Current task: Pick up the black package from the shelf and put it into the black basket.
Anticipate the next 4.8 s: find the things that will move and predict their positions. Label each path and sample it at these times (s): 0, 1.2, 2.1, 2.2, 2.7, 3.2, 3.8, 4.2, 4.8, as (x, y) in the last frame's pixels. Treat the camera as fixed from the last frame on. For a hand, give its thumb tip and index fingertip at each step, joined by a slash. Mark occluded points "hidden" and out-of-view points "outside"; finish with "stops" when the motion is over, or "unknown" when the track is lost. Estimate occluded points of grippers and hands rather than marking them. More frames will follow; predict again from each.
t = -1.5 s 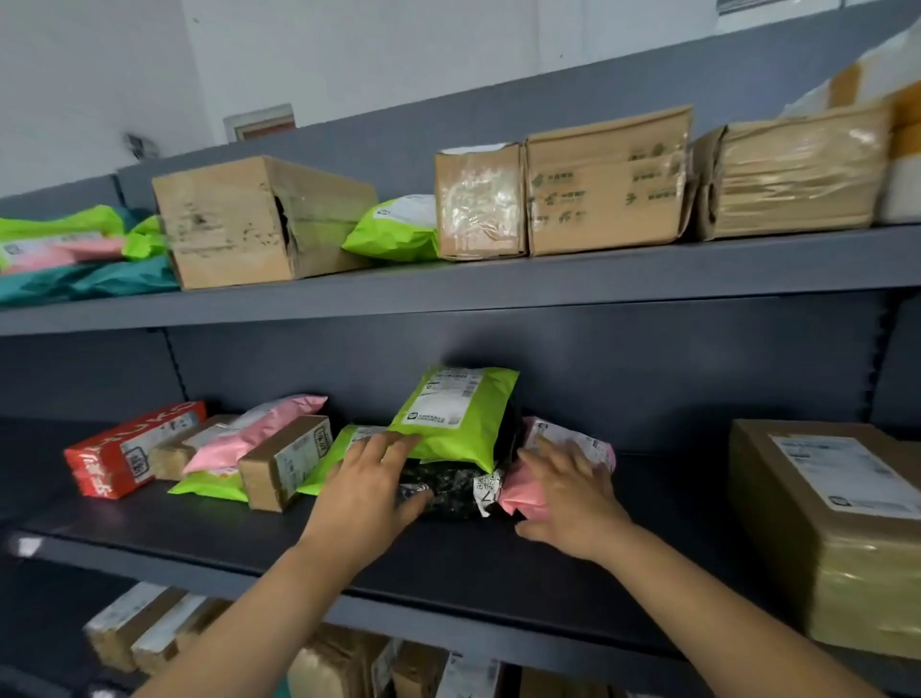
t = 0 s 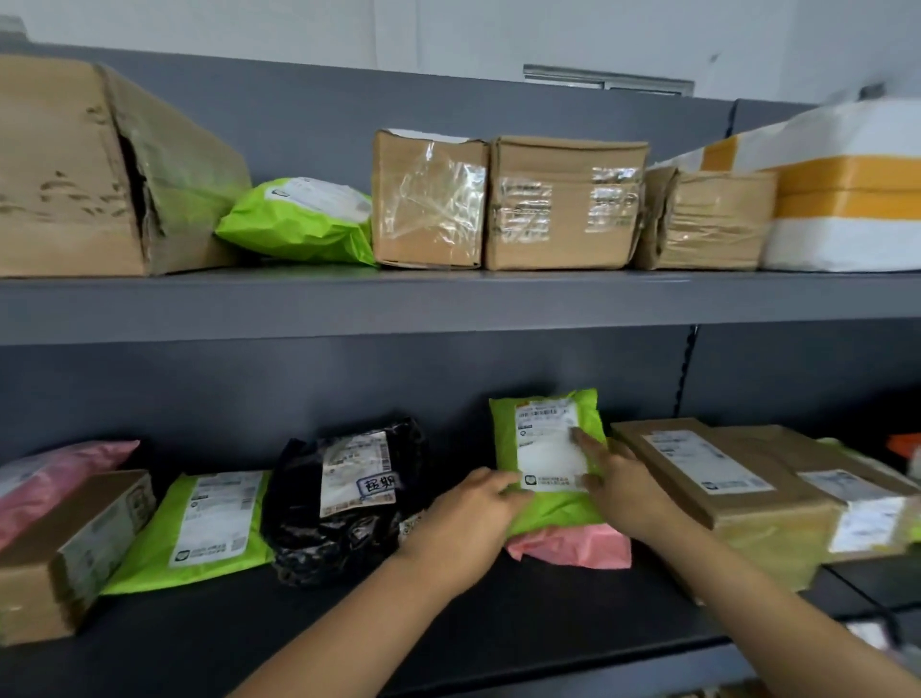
black plastic package: (343, 501) (352, 504) (351, 473) (345, 482) (361, 585) outside hidden hidden hidden
plump green mailer bag: (548, 458) (501, 495) (501, 495) (501, 495) (501, 495) (501, 495) hidden hidden hidden
left hand: (505, 518)/(529, 491) (326, 534)/(296, 493) (308, 516)/(255, 462) (306, 526)/(236, 472) (303, 642)/(256, 540) outside unknown
right hand: (580, 477)/(576, 421) (396, 497)/(417, 471) (429, 508)/(423, 461) (427, 516)/(418, 467) (458, 642)/(458, 601) outside unknown

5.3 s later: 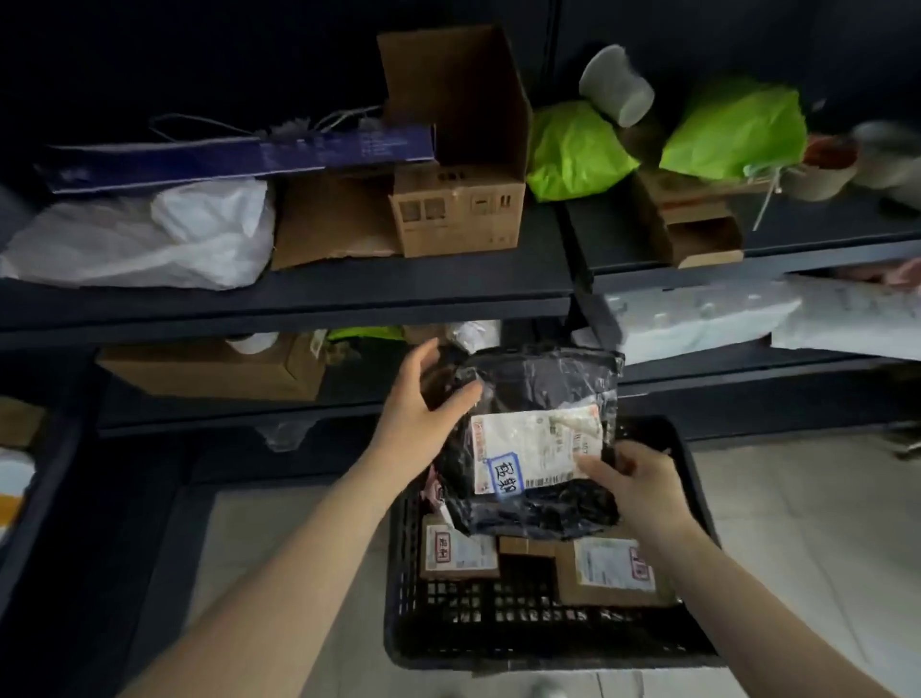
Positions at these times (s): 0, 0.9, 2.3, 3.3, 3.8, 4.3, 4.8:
black plastic package: (530, 443) (463, 481) (340, 443) (378, 445) (468, 487) (478, 526) (467, 577)
cardboard box with red-marked label: (459, 550) (459, 550) (459, 550) (480, 502) (593, 471) (586, 475) (586, 475)
left hand: (479, 388)/(444, 339) (433, 501)/(425, 458) (319, 463)/(291, 449) (351, 465)/(345, 449) (441, 490)/(418, 467) (456, 518)/(428, 482) (450, 538)/(433, 505)
right hand: (576, 459)/(618, 483) (487, 493)/(492, 500) (461, 505)/(469, 474) (482, 548)/(509, 469) (563, 491)/(622, 467) (522, 497)/(557, 451) (490, 554)/(494, 520)

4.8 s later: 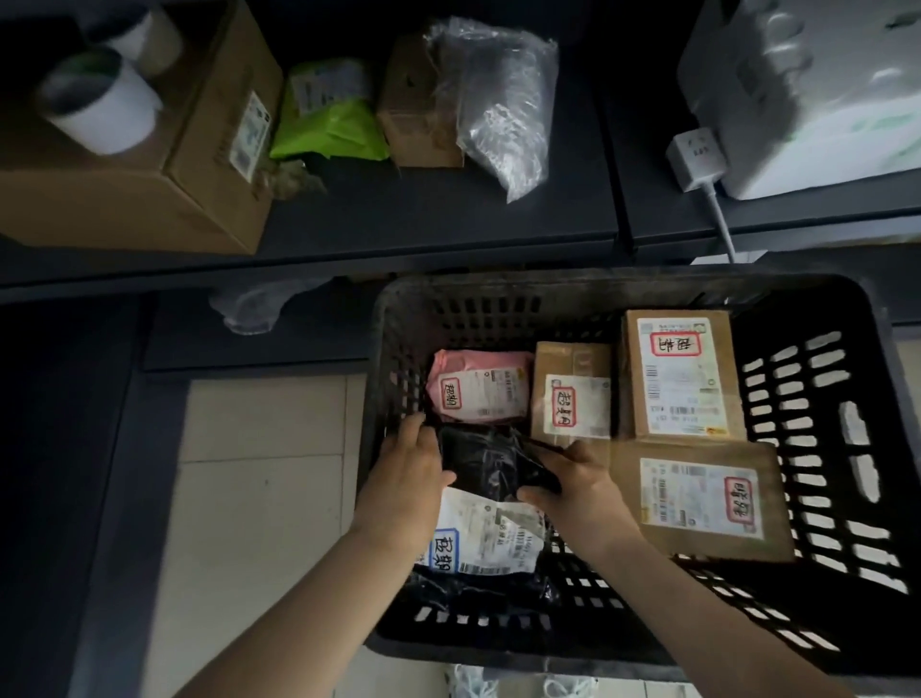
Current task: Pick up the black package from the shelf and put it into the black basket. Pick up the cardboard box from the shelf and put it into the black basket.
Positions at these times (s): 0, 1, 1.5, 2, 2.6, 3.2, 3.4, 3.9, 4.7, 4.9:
black plastic package: (482, 518) (470, 510) (463, 496) (469, 490) outside hidden hidden hidden hidden hidden
left hand: (457, 461)/(433, 411) (407, 477)/(437, 430) (387, 449)/(363, 392) (389, 465)/(376, 415) outside unknown
right hand: (519, 484)/(526, 435) (497, 468)/(506, 448) (474, 572)/(420, 492) (451, 535)/(427, 472) (29, 535)/(9, 346) unknown

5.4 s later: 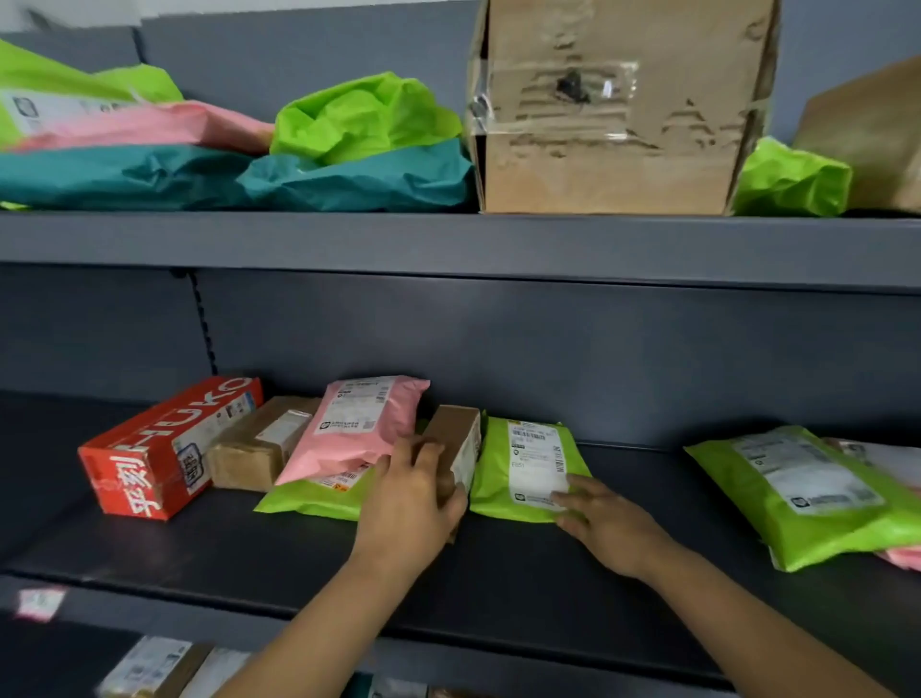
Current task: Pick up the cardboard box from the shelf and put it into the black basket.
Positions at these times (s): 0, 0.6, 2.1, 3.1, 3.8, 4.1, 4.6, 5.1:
cardboard box with red-marked label: (449, 461) (510, 463) (239, 437) (138, 419) (120, 422) (92, 411) (131, 381) (144, 379)
small cardboard box with blue-marked label: (263, 442) (263, 442) (263, 442) (263, 442) (260, 439) (263, 441) (301, 471) (266, 467)
flat green mailer bag: (530, 469) (620, 482) (611, 473) stops
pink mailer bag: (354, 425) (354, 425) (449, 445) (512, 467) stops
green mailer bag with yellow-tagged label: (319, 494) (319, 494) (319, 494) (358, 455) (412, 480) stops
left hand: (457, 488)/(440, 448) (497, 460)/(492, 443) (203, 464)/(183, 433) (71, 457)/(55, 423) (66, 460)/(37, 426) (28, 449)/(6, 417) (47, 415)/(37, 378) (44, 415)/(38, 376)
right hand: (555, 515)/(546, 488) (647, 487)/(655, 465) (473, 465)/(445, 425) (303, 518)/(325, 468) (256, 487)/(269, 428) (226, 473)/(243, 411) (245, 446)/(319, 400) (238, 499)/(315, 401)

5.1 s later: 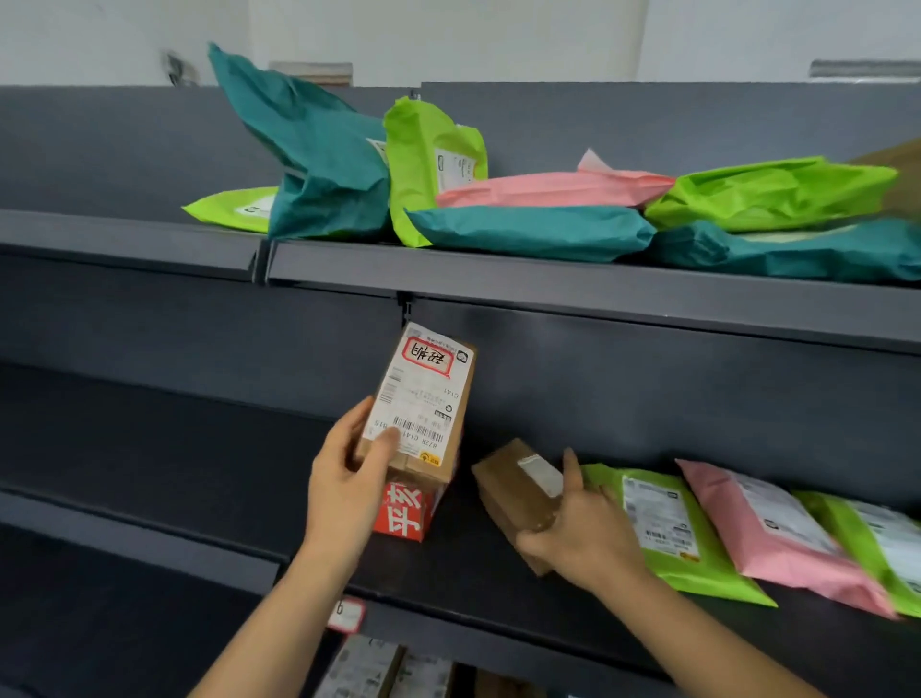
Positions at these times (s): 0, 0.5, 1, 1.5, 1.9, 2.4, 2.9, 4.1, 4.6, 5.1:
cardboard box with red-marked label: (420, 403) (417, 401) (435, 413) (651, 459) outside hidden hidden hidden hidden hidden
small cardboard box with blue-marked label: (524, 499) (507, 516) (559, 461) outside hidden hidden hidden hidden hidden hidden
left hand: (390, 432)/(378, 395) (390, 429)/(376, 395) (408, 441)/(397, 405) (610, 486)/(613, 443) outside unknown
right hand: (517, 530)/(572, 439) (524, 532)/(553, 442) (569, 514)/(590, 465) (840, 615)/(902, 553) unknown

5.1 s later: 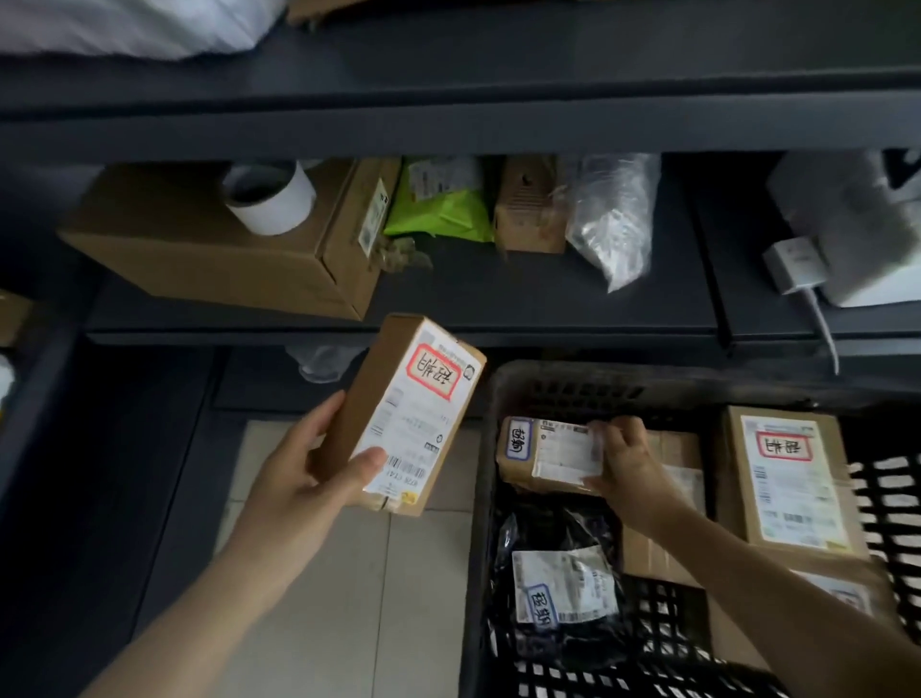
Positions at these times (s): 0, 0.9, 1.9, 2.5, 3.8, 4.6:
cardboard box with red-marked label: (403, 414) (452, 412) (668, 472) (607, 477) (556, 479) (570, 484)
small cardboard box with blue-marked label: (554, 453) (554, 433) (571, 420) stops
left hand: (379, 463)/(358, 394) (436, 463)/(408, 385) (618, 497)/(637, 407) (544, 474)/(533, 411) (485, 514)/(481, 440) (490, 521)/(476, 447)
right hand: (585, 484)/(590, 425) (597, 468)/(588, 414) (733, 525)/(750, 393) (667, 501)/(666, 454) (586, 506)/(575, 428) (596, 520)/(600, 440)

